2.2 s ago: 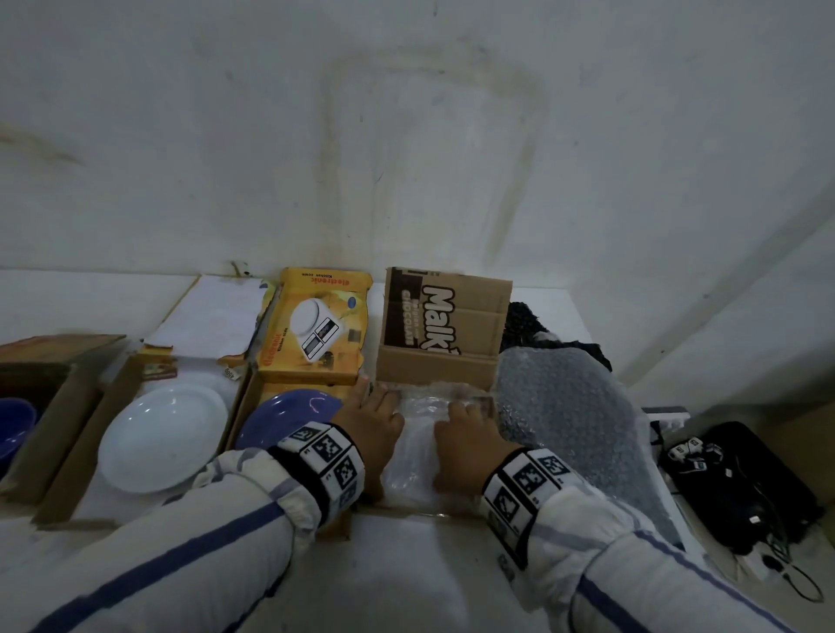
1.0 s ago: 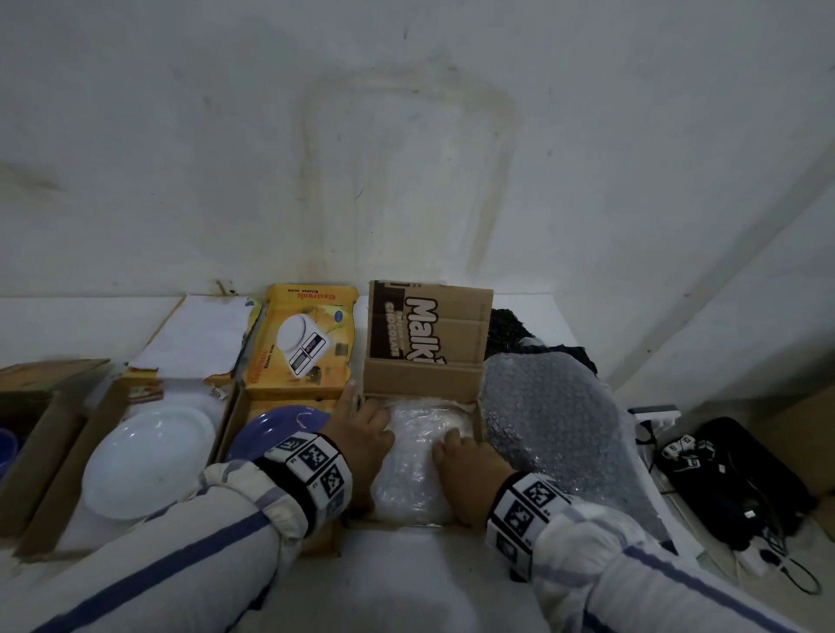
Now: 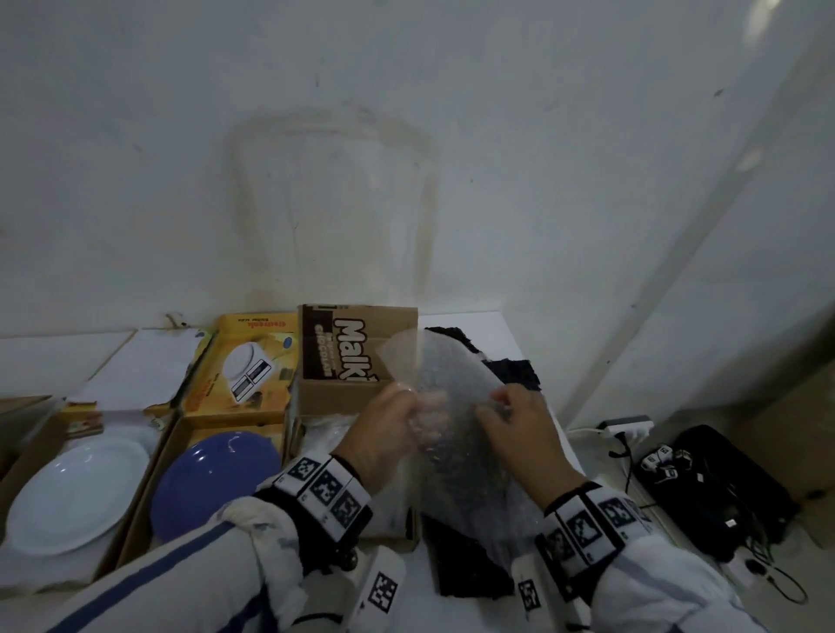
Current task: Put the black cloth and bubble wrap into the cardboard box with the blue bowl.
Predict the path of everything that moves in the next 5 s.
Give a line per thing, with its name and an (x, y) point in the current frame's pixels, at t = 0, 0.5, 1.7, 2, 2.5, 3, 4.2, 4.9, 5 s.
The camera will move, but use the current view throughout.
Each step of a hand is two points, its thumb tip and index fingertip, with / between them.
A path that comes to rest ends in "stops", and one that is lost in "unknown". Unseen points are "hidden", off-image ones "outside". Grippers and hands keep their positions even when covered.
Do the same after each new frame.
clear bubble wrap sheet: (457, 437) (369, 454) (334, 425) (331, 361) (341, 459) (344, 467) (340, 475) stops
left hand: (428, 396)/(432, 400) (315, 418)/(324, 428) (249, 422)/(255, 423) (263, 379)/(248, 369) (278, 480)/(283, 448) (321, 507)/(324, 430) (297, 499)/(310, 421) (301, 515)/(323, 426) (300, 514)/(322, 427)
right hand: (482, 407)/(488, 398) (441, 439)/(451, 435) (424, 431)/(406, 407) (427, 400)/(414, 394) (408, 469)/(419, 482) (372, 469)/(403, 415) (398, 505)/(390, 465) (375, 458)/(368, 431) (368, 478)/(359, 423)

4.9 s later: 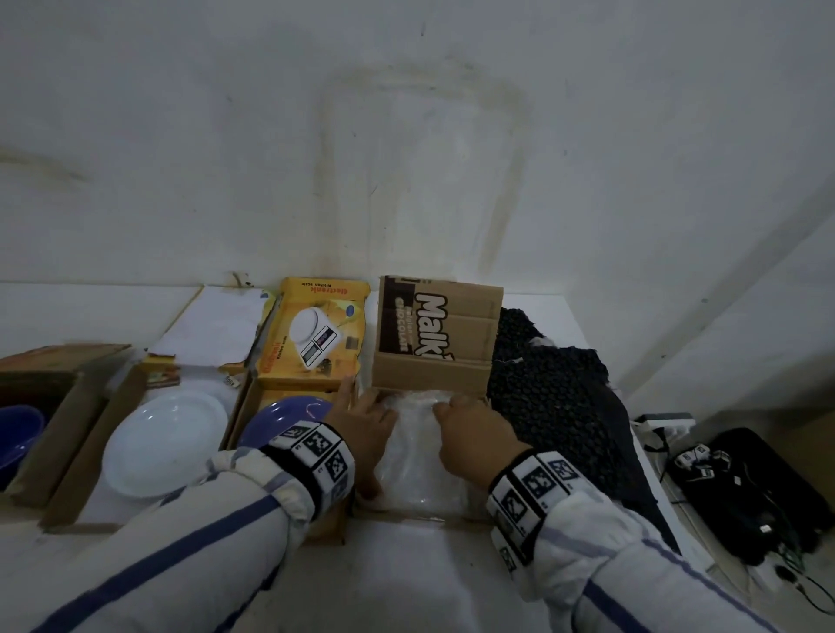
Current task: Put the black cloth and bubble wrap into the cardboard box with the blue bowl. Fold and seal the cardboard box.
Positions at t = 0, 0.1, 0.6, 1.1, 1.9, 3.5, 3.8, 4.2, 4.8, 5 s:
brown Malki cardboard box: (428, 424) (428, 424) (428, 424) (428, 424) (428, 424) (428, 437) (426, 456) stops
left hand: (376, 485)/(395, 400) (375, 484)/(394, 401) (360, 475)/(375, 423) (370, 467)/(385, 416) (373, 482)/(378, 432) (383, 351)/(390, 350) (377, 409)/(387, 395) (367, 489)/(378, 456) (368, 511)/(377, 458) (369, 499)/(380, 456)
right hand: (450, 438)/(440, 410) (440, 456)/(429, 400) (439, 472)/(426, 404) (470, 492)/(466, 461) (470, 424)/(473, 428) (458, 452)/(461, 434) (471, 455)/(473, 451) (506, 441)/(500, 449) (489, 495)/(494, 483) (495, 502)/(492, 487)

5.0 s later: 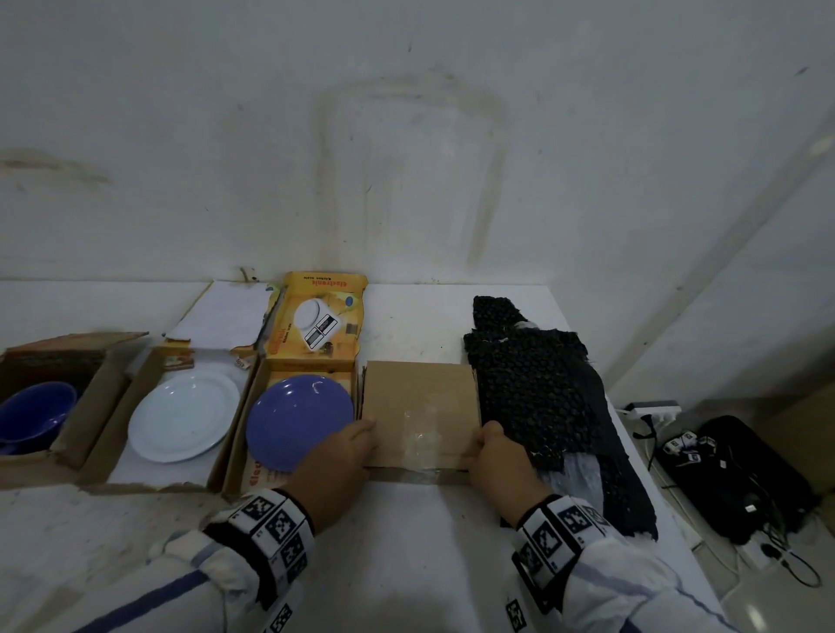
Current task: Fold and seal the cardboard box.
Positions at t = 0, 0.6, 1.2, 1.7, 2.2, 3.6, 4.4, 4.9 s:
brown Malki cardboard box: (419, 419) (417, 396) (422, 363) (421, 367) (425, 363) (410, 355) (413, 354) (416, 369)
left hand: (371, 456)/(380, 421) (370, 379)/(388, 365) (393, 413)/(395, 348) (388, 385)/(395, 343) (394, 374)/(400, 332) (394, 363)/(392, 329) (395, 369)/(392, 329) (406, 395)/(398, 343)
right hand: (484, 457)/(480, 445) (472, 375)/(468, 368) (456, 395)/(466, 345) (426, 317)/(448, 350) (433, 326)/(433, 303) (410, 328)/(441, 328) (423, 329)/(440, 333) (424, 377)/(437, 344)

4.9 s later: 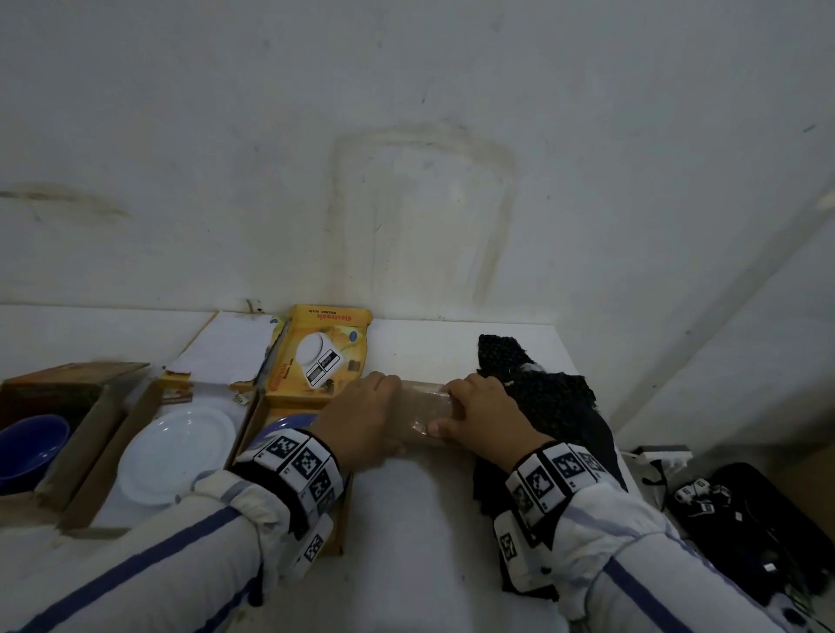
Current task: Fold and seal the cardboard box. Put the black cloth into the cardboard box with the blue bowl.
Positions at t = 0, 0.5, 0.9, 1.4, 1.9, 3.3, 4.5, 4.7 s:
black cloth piece: hidden hidden hidden (488, 432) (353, 434) (323, 539) hidden hidden
black cloth piece: hidden hidden hidden hidden hidden hidden (495, 442) (422, 439)
left hand: (407, 443)/(401, 387) (399, 459)/(397, 450) (473, 462)/(476, 451) (499, 450)/(489, 406) (344, 436)/(350, 427) (346, 508)/(349, 482) (477, 424)/(480, 409) (417, 413)/(416, 409)
right hand: (426, 424)/(441, 388) (457, 470)/(444, 461) (533, 455)/(525, 430) (491, 426)/(492, 421) (357, 437)/(347, 399) (358, 469)/(356, 472) (482, 416)/(491, 419) (416, 435)/(415, 395)

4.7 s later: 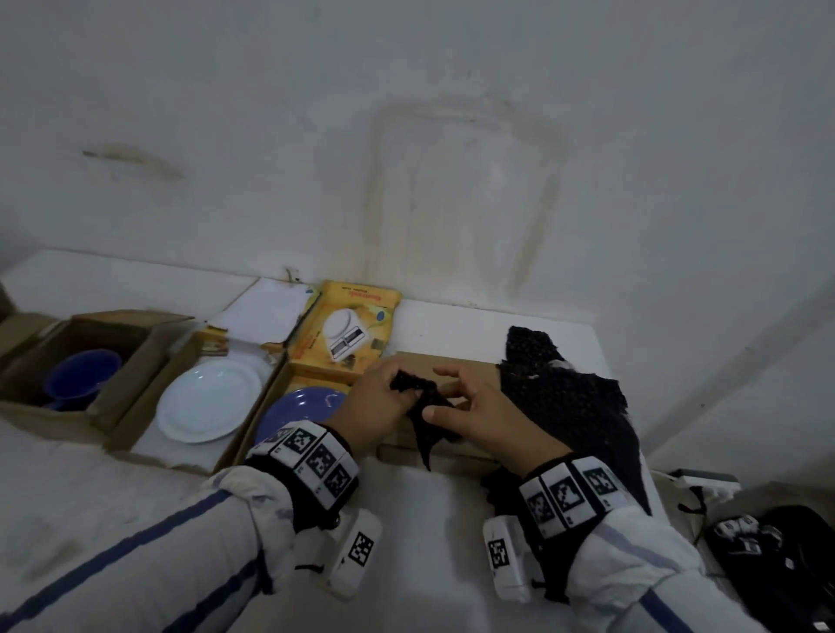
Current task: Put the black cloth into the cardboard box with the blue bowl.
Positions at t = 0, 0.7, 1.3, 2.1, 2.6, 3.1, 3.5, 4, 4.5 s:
black cloth piece: (423, 411) (241, 479) (243, 482) (253, 478) stops
black cloth piece: hidden hidden hidden hidden (543, 413) (536, 412) (457, 388) (332, 372) (337, 377)
left hand: (427, 390)/(426, 386) (227, 452)/(247, 452) (253, 462)/(245, 457) (294, 430)/(305, 428) (469, 429)/(478, 432) (533, 442)/(538, 382) (456, 400)/(463, 364) (318, 375)/(333, 364) (305, 403)/(306, 405)
right hand: (422, 410)/(426, 372) (283, 471)/(266, 467) (277, 477)/(271, 477) (319, 449)/(308, 452) (542, 450)/(546, 431) (537, 430)/(544, 426) (459, 396)/(465, 388) (332, 374)/(324, 354) (342, 373)/(341, 366)

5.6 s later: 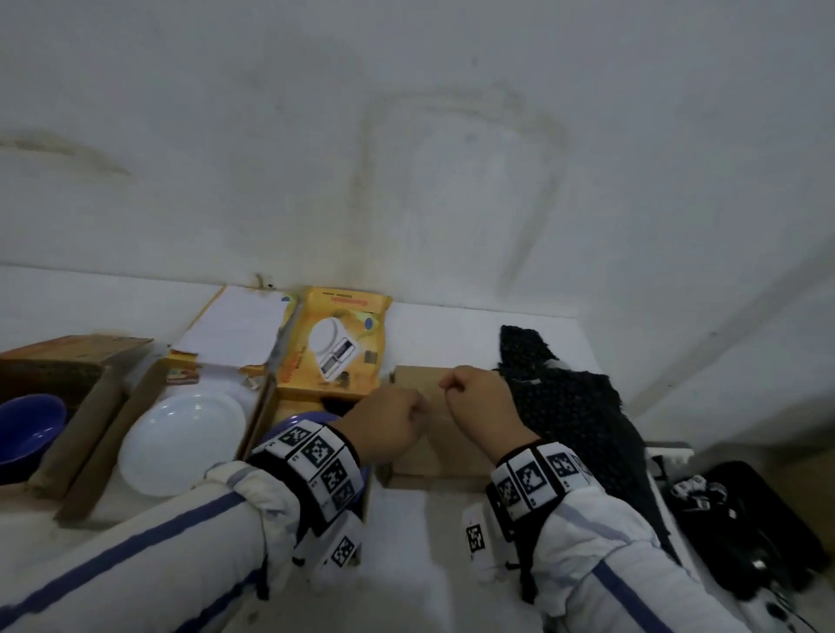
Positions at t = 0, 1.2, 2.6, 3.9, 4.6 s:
black cloth piece: hidden (539, 421) (301, 407) (287, 405) (287, 405)
left hand: (416, 414)/(428, 409) (546, 422)/(551, 403) (275, 408)/(284, 406) (414, 421)/(421, 401) (545, 458)/(535, 424)
right hand: (454, 388)/(440, 383) (563, 442)/(557, 443) (303, 412)/(303, 401) (439, 397)/(428, 390) (562, 453)/(563, 451)

